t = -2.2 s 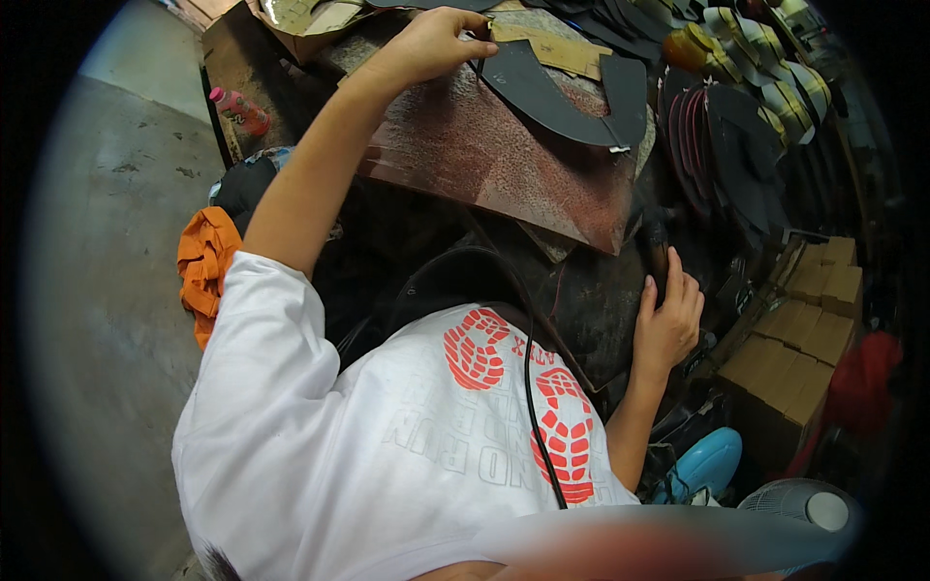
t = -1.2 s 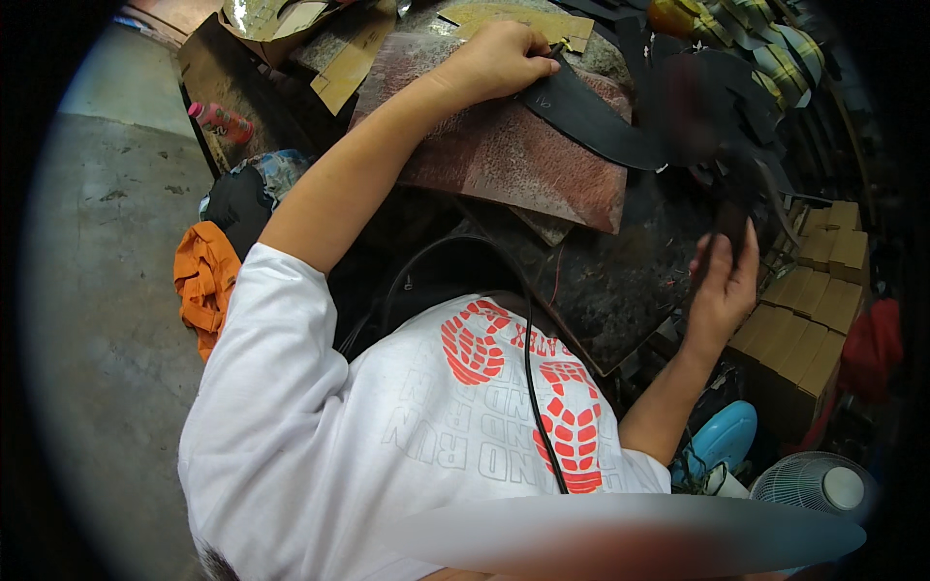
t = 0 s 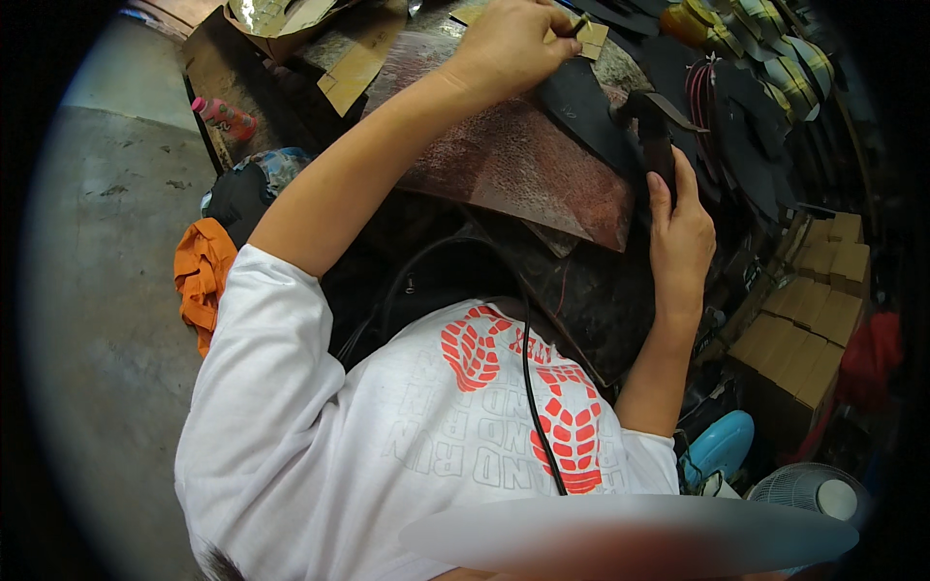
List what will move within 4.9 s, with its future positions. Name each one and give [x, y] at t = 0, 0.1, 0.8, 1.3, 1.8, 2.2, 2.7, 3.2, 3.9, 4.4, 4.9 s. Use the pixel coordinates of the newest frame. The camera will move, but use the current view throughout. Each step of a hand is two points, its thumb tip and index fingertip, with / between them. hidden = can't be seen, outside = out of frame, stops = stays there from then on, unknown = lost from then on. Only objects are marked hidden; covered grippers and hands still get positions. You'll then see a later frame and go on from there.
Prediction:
claw hammer with wooden handle: [657, 148] [657, 146] [659, 148] [653, 148] [653, 151] [802, 152] [656, 154] [662, 152] [627, 167] [630, 175] [630, 175]
small metal hole punch: [575, 28] [580, 30] [582, 59] [564, 46] [558, 43] [595, 63] [565, 44] [570, 46] [593, 57] stops
left hand: [577, 45]/[565, 26] [571, 45]/[563, 34] [582, 81]/[568, 65] [579, 62]/[573, 54] [572, 59]/[568, 53] [591, 73]/[598, 59] [576, 52]/[578, 50] [582, 63]/[581, 54] [593, 75]/[592, 62] [600, 75]/[594, 62] [597, 75]/[587, 62]
right hand: [653, 171]/[671, 149] [656, 172]/[671, 151] [657, 173]/[677, 139] [650, 172]/[673, 139] [649, 173]/[675, 138] [781, 196]/[788, 154] [654, 182]/[682, 145] [661, 179]/[685, 142] [633, 198]/[642, 149] [653, 322]/[660, 314] [651, 294]/[638, 290]

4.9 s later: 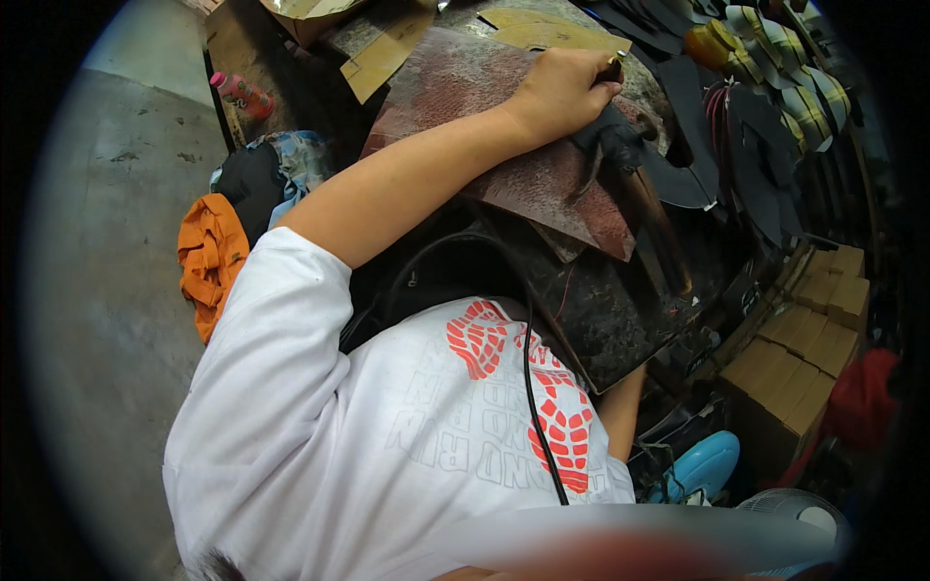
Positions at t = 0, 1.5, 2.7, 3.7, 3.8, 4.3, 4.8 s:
claw hammer with wooden handle: [642, 192] [648, 186] [678, 176] [679, 186] [679, 182] [791, 190] [682, 191]
small metal hole punch: [612, 70] [608, 66] [603, 65] [608, 72] [609, 68] [653, 102] [568, 50]
left hand: [619, 89]/[611, 75] [618, 85]/[611, 73] [615, 85]/[614, 75] [618, 89]/[618, 84] [619, 88]/[618, 83] [634, 111]/[642, 98] [587, 72]/[588, 68]
right hand: [649, 309]/[637, 304] [656, 216]/[673, 176] [674, 193]/[689, 167] [676, 209]/[694, 180] [676, 209]/[694, 180] [769, 221]/[754, 187] [677, 211]/[682, 195]

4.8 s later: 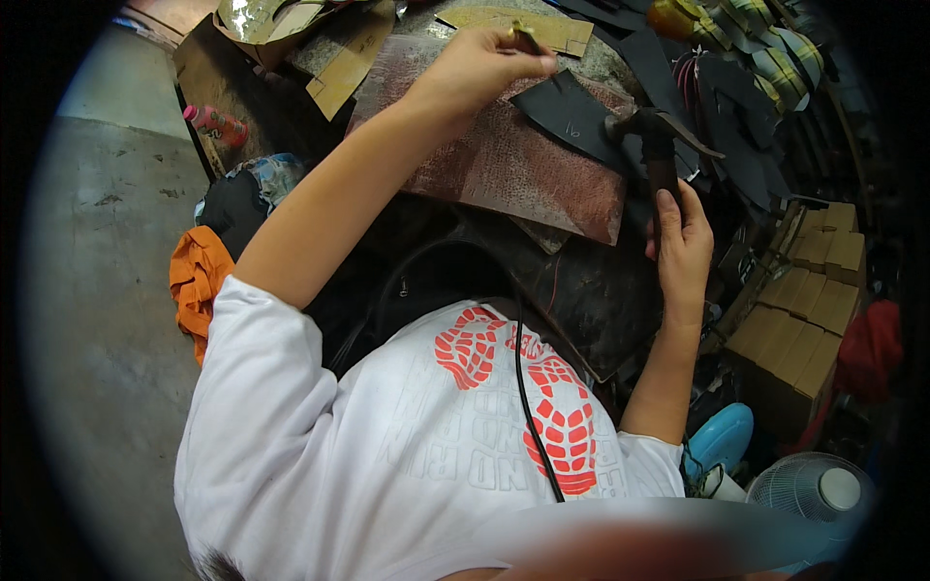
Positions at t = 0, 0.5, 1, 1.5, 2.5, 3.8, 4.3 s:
claw hammer with wooden handle: [661, 167] [683, 155] [653, 154] [648, 152] [678, 140] [655, 171] [697, 122]
small metal hole punch: [526, 41] [556, 36] [563, 28] [551, 37] [587, 49] [567, 44] [618, 80]
left hand: [548, 60]/[549, 55] [555, 61]/[546, 61] [555, 49]/[546, 43] [565, 52]/[563, 48] [583, 60]/[589, 48] [575, 61]/[572, 61] [591, 88]/[604, 75]
right hand: [658, 187]/[661, 171] [670, 183]/[687, 152] [650, 180]/[672, 141] [646, 177]/[665, 140] [666, 161]/[688, 126] [649, 201]/[671, 169] [703, 180]/[718, 149]

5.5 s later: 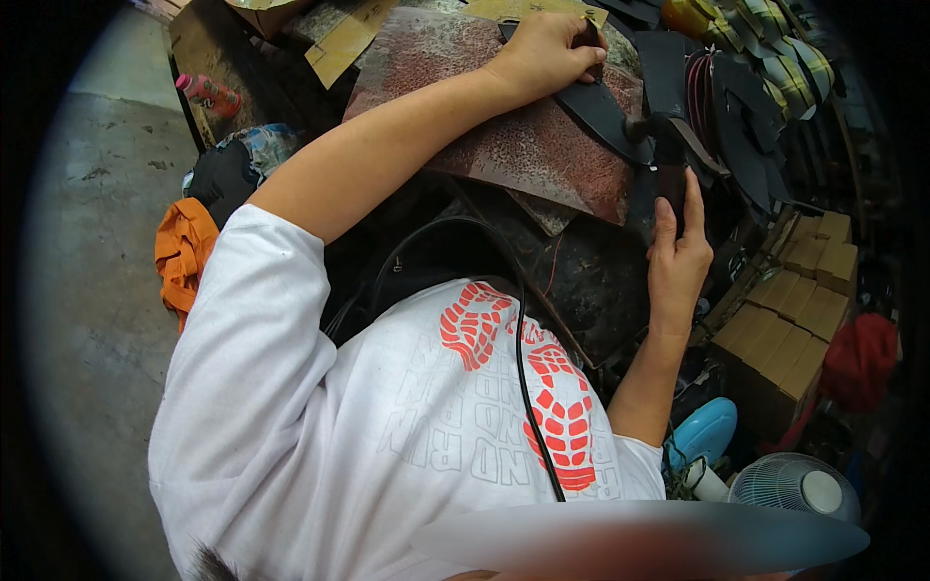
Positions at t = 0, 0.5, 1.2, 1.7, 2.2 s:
claw hammer with wooden handle: [670, 174] [690, 161] [699, 162] [846, 343] [753, 198]
small metal hole punch: [591, 35] [625, 55] [643, 82] [612, 57] [608, 54]
left hand: [594, 50]/[590, 52] [610, 69]/[616, 59] [616, 79]/[624, 66] [618, 77]/[620, 68] [620, 76]/[614, 69]
right hand: [666, 205]/[688, 177] [686, 191]/[709, 161] [710, 204]/[732, 175] [834, 318]/[863, 255] [744, 228]/[770, 198]

